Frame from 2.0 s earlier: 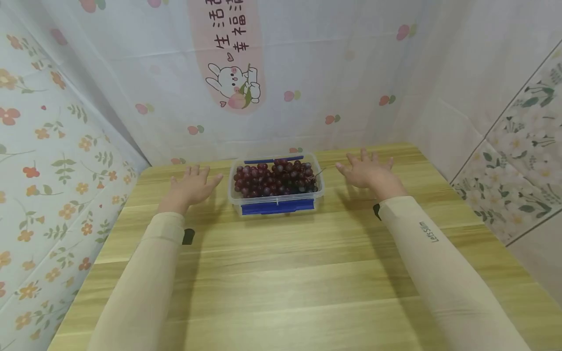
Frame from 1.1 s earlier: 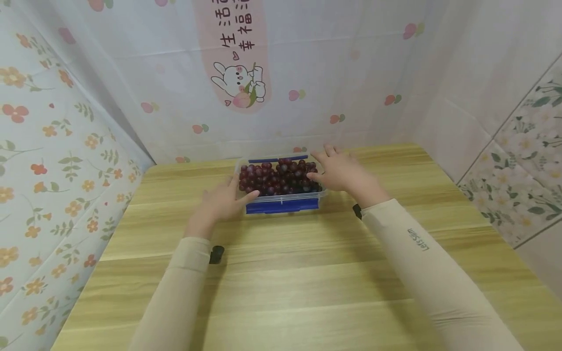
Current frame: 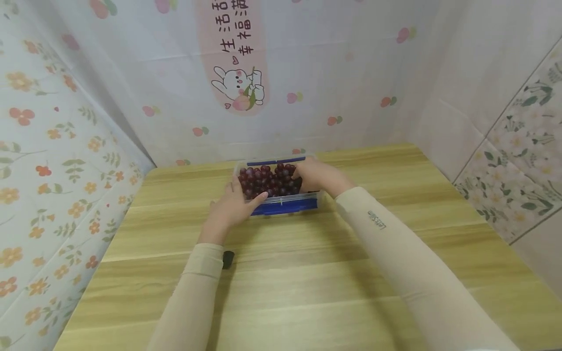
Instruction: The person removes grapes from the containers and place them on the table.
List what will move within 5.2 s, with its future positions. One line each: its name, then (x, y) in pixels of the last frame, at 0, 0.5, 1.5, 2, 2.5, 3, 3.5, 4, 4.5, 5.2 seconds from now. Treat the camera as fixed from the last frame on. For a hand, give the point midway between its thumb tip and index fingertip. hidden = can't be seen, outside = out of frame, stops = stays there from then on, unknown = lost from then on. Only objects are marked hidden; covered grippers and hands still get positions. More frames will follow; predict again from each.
bunch of red grapes: (288, 175) (287, 174) (288, 173) (287, 171) (289, 161) (295, 150) (327, 137) (351, 149) (369, 170) (355, 186)
right hand: (299, 186) (299, 186) (297, 185) (292, 169) (295, 158) (305, 142) (337, 124) (362, 139) (379, 159) (366, 173)

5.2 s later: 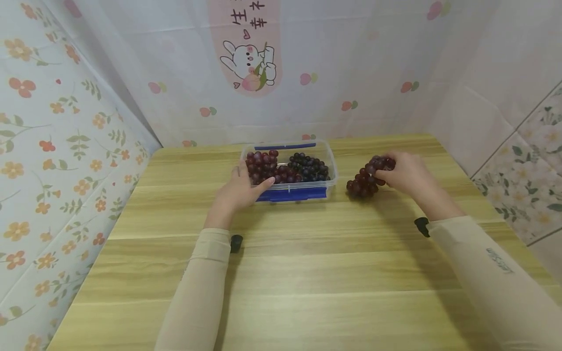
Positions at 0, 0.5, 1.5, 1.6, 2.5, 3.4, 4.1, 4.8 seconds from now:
right hand: (381, 164) (375, 165) (369, 176) (371, 174) (360, 178) (332, 154) (294, 150) (259, 165)

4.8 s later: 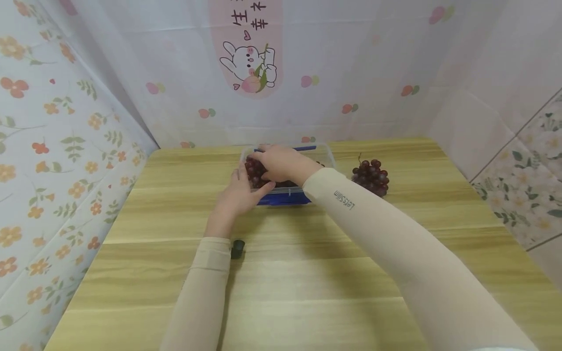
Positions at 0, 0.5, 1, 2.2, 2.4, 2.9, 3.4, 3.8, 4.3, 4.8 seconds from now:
bunch of red grapes: (256, 169) (254, 170) (259, 168) (260, 168) (262, 162) (273, 152) (279, 160) (316, 147) (380, 151) (429, 160)
right hand: (259, 167) (260, 180) (269, 176) (268, 173) (268, 167) (278, 152) (287, 161) (325, 151) (392, 150) (438, 157)

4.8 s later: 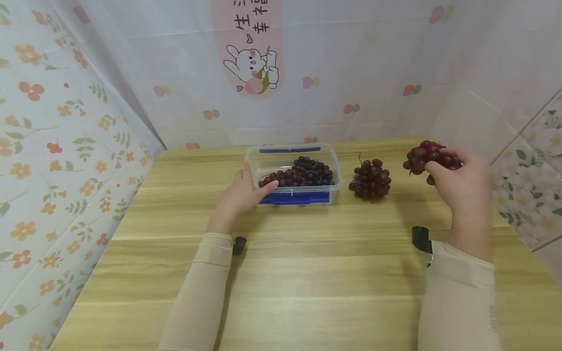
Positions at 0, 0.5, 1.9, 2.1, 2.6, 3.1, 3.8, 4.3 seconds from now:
bunch of red grapes: (429, 159) (434, 169) (418, 170) (420, 171) (426, 170) (424, 175) (429, 187) (428, 187)
right hand: (438, 156) (443, 166) (424, 170) (428, 171) (438, 172) (433, 173) (431, 180) (433, 173)

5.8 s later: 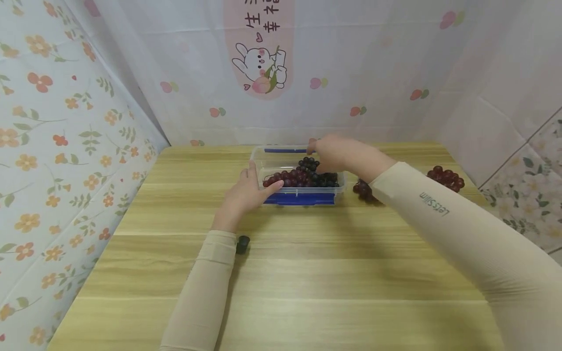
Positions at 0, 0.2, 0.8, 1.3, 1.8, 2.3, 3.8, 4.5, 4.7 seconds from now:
bunch of red grapes: (290, 179) (290, 179) (276, 180) (278, 180) (276, 179) (276, 179) (285, 175) (284, 158) (283, 155)
right hand: (314, 164) (298, 173) (276, 183) (278, 182) (276, 184) (277, 184) (290, 172) (287, 151) (290, 150)

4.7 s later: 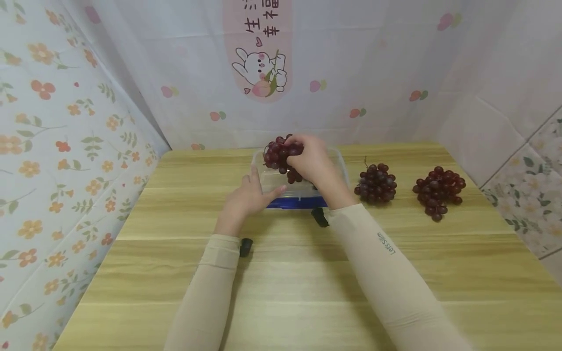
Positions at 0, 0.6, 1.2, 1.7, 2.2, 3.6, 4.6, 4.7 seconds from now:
bunch of red grapes: (284, 157) (295, 161) (313, 159) (346, 168) (381, 182) (393, 217) (385, 224) (384, 224)
right hand: (290, 152) (305, 158) (325, 161) (359, 172) (395, 189) (407, 220) (391, 228) (390, 229)

